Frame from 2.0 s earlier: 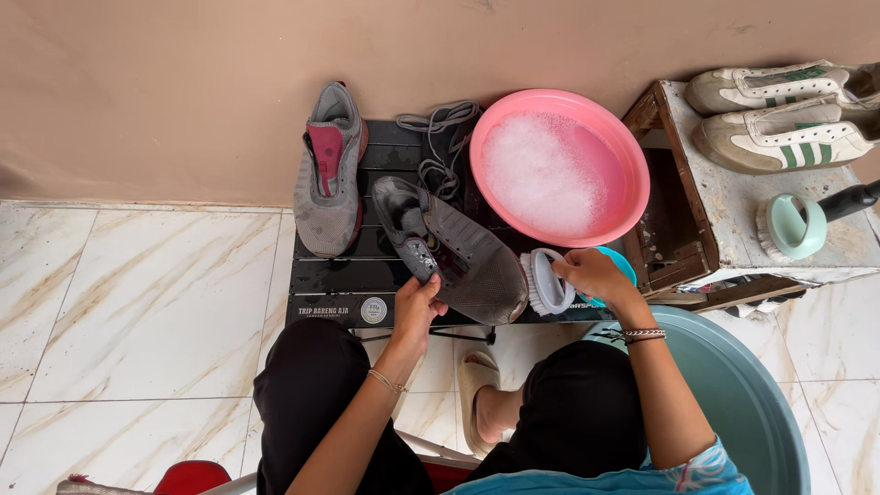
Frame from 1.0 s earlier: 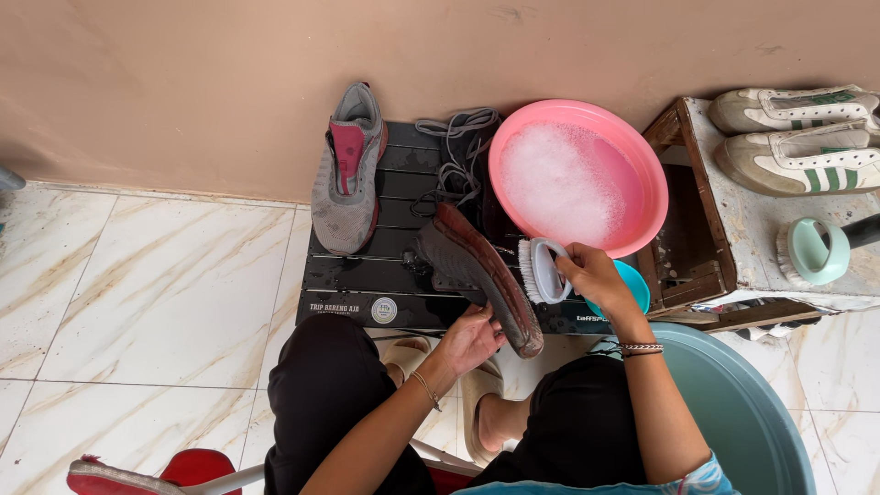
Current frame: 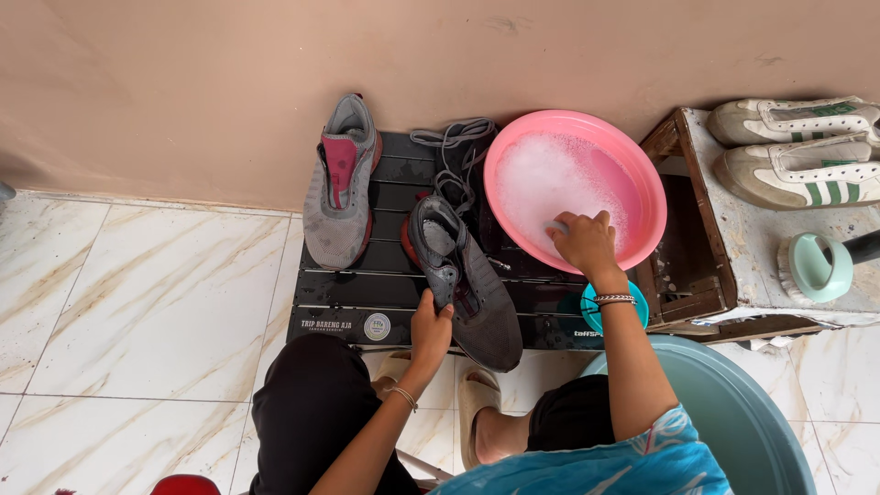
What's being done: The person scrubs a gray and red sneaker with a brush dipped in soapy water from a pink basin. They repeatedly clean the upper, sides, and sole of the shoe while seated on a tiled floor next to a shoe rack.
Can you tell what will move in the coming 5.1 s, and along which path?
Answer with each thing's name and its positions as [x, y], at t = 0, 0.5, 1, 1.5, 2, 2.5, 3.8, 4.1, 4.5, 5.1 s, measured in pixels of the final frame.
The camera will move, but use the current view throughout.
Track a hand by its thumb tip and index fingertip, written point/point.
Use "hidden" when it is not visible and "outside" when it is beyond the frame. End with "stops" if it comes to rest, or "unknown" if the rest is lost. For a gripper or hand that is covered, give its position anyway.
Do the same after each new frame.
pale gray scrub brush: [560, 228] [571, 216] [534, 241] [482, 272] [480, 292] [486, 306] [480, 256] [488, 256] [472, 267] [561, 238]
left hand: [448, 302]/[427, 287] [445, 290]/[431, 281] [450, 283]/[439, 271] [455, 283]/[454, 259] [451, 270]/[449, 256] [451, 252]/[451, 260] [448, 244]/[446, 251] [447, 247]/[445, 254] [444, 247]/[442, 255] [460, 264]/[451, 260]
right hand: [551, 232]/[556, 227] [568, 215]/[576, 208] [534, 234]/[533, 229] [479, 275]/[479, 270] [479, 293]/[475, 291] [478, 303]/[474, 299] [475, 261]/[479, 259] [484, 254]/[486, 253] [467, 266]/[469, 268] [553, 241]/[561, 234]

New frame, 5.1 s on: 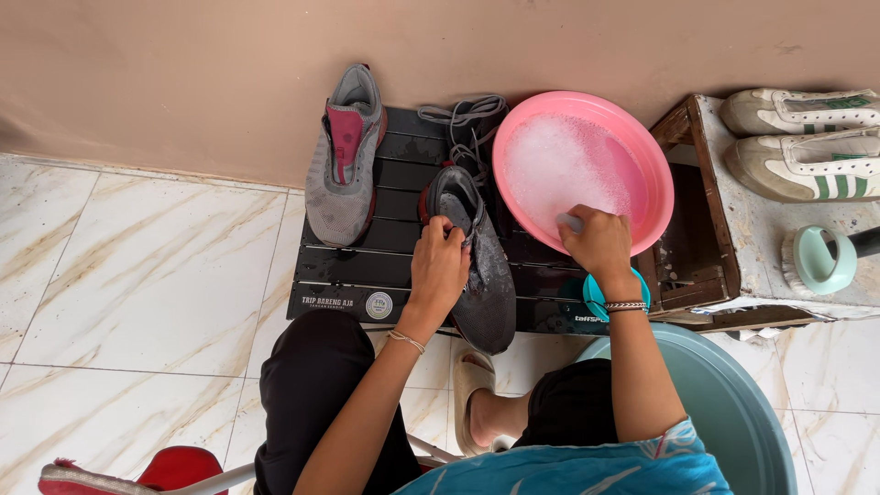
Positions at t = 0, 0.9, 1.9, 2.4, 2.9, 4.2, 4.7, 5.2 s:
pale gray scrub brush: [569, 224] [470, 232] [475, 228] [477, 232] [458, 233] [464, 251] [464, 227] [467, 233]
left hand: [466, 246]/[457, 241] [451, 249]/[451, 238] [450, 252]/[452, 242] [457, 249]/[450, 249] [449, 256]/[440, 250] [451, 254]/[441, 249] [453, 255]/[427, 240] [447, 255]/[425, 240]
right hand: [560, 227]/[569, 219] [461, 220]/[477, 231] [467, 218]/[482, 228] [469, 218]/[479, 227] [442, 230]/[453, 237] [451, 249]/[466, 254] [451, 227]/[462, 231] [455, 228]/[471, 234]

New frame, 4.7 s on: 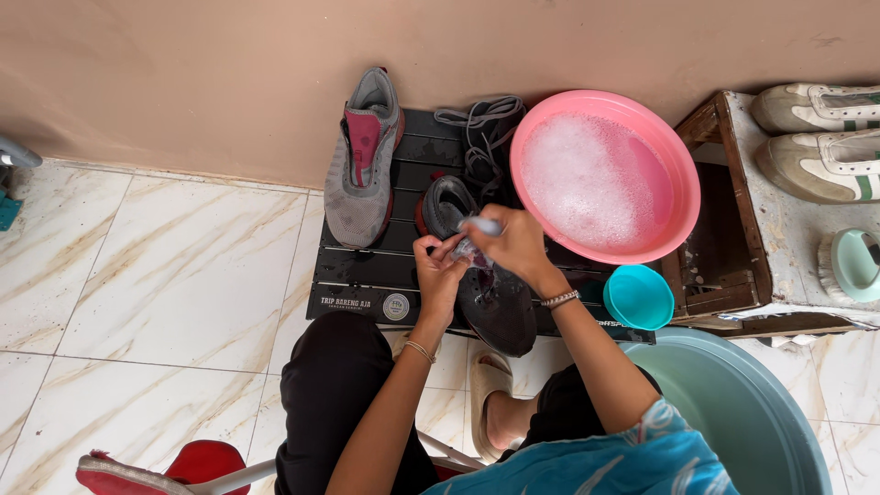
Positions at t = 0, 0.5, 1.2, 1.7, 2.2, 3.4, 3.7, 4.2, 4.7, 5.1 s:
pale gray scrub brush: [480, 230] [483, 236] [505, 234] [508, 227] [507, 221] [477, 246] [478, 246] [477, 229] [460, 243] [468, 241]
left hand: [469, 257]/[443, 243] [463, 258]/[441, 243] [450, 240]/[451, 236] [449, 255]/[450, 232] [466, 252]/[450, 235] [450, 254]/[451, 238] stops
right hand: [466, 230]/[478, 234] [470, 231]/[486, 237] [490, 236]/[503, 241] [490, 242]/[502, 227] [491, 226]/[502, 221] [469, 234]/[476, 241] [471, 232]/[480, 239] [467, 226]/[477, 234] [447, 240]/[467, 248] [461, 230]/[476, 243]

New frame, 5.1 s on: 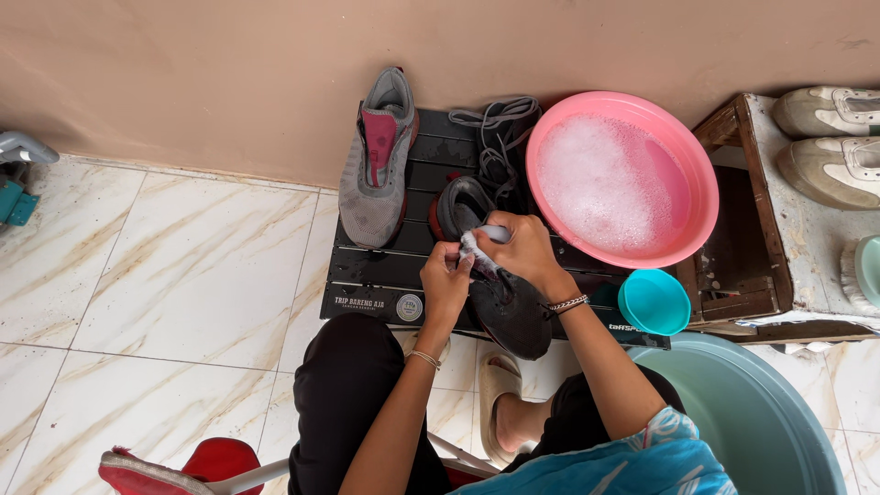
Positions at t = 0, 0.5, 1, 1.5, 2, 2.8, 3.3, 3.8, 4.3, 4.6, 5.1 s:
pale gray scrub brush: [485, 242] [499, 262] [497, 275] [486, 253] [484, 249] [601, 203] [494, 261] [469, 251] [474, 245] [509, 283] [491, 273]
left hand: [469, 256]/[462, 253] [471, 250]/[458, 252] [466, 273]/[456, 247] [468, 271]/[462, 256] [466, 271]/[460, 257] [462, 276]/[453, 260] [464, 266]/[455, 254] stops
right hand: [479, 231]/[494, 243] [491, 251]/[500, 263] [486, 262]/[498, 271] [473, 252]/[489, 256] [474, 248]/[483, 256] [587, 200]/[601, 201] [488, 249]/[490, 251] [459, 247]/[471, 256] [461, 243]/[479, 250] [488, 270]/[498, 276] [480, 254]/[486, 266]

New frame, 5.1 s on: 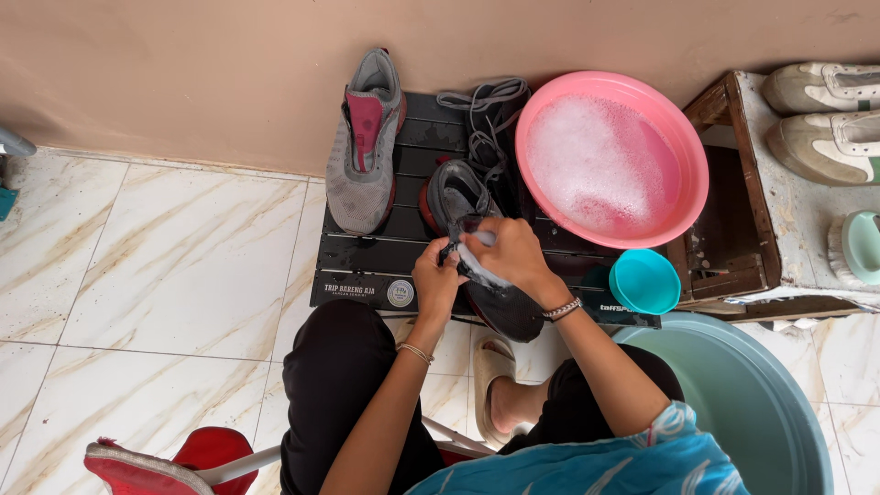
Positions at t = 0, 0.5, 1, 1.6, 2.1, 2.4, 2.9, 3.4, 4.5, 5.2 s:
gray and red sneaker: [481, 252] [480, 245] [479, 251] [482, 252] [496, 256] [498, 260] [512, 263] [507, 263] stops
pale gray scrub brush: [480, 256] [479, 275] [509, 267] [502, 255] [541, 223] [531, 225] [587, 210] [521, 264] [498, 254] [493, 266]
left hand: [454, 252]/[449, 239] [444, 253]/[447, 243] [443, 253]/[447, 241] [467, 248]/[464, 262] [501, 276]/[511, 277] [516, 277]/[509, 321] [505, 262]/[505, 255] [499, 281]/[490, 287] [480, 286]/[480, 288] [491, 287]/[486, 285]
right hand: [468, 237]/[474, 249] [457, 263]/[469, 271] [484, 241]/[496, 246] [489, 244]/[503, 251] [532, 211]/[535, 218] [526, 219]/[527, 221] [582, 212]/[587, 206] [509, 254]/[517, 258] [487, 250]/[498, 252] [481, 271]/[492, 274]

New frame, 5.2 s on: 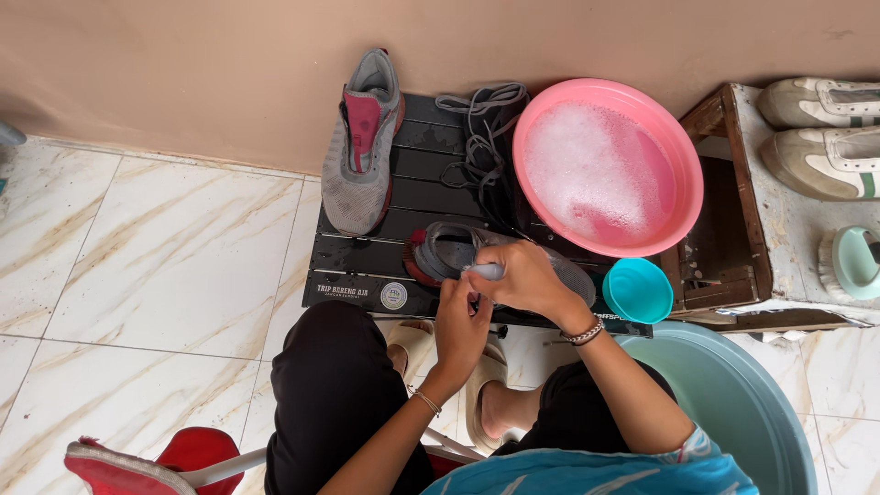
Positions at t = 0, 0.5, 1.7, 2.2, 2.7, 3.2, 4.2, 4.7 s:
pale gray scrub brush: [485, 272] [498, 276] [510, 276] [525, 275] [510, 277] [507, 272] [492, 272] [523, 241]
left hand: [484, 293]/[479, 291] [471, 286]/[473, 278] [476, 271]/[480, 274] [491, 269]/[486, 258] [474, 263]/[477, 268] [471, 261]/[475, 262] [460, 254]/[473, 254] [480, 270]/[471, 255]
right hand: [474, 277]/[484, 280] [490, 268]/[500, 269] [506, 279]/[508, 284] [518, 276]/[529, 283] [501, 282]/[504, 289] [499, 279]/[501, 278] [478, 293]/[488, 294] [516, 242]/[522, 245]

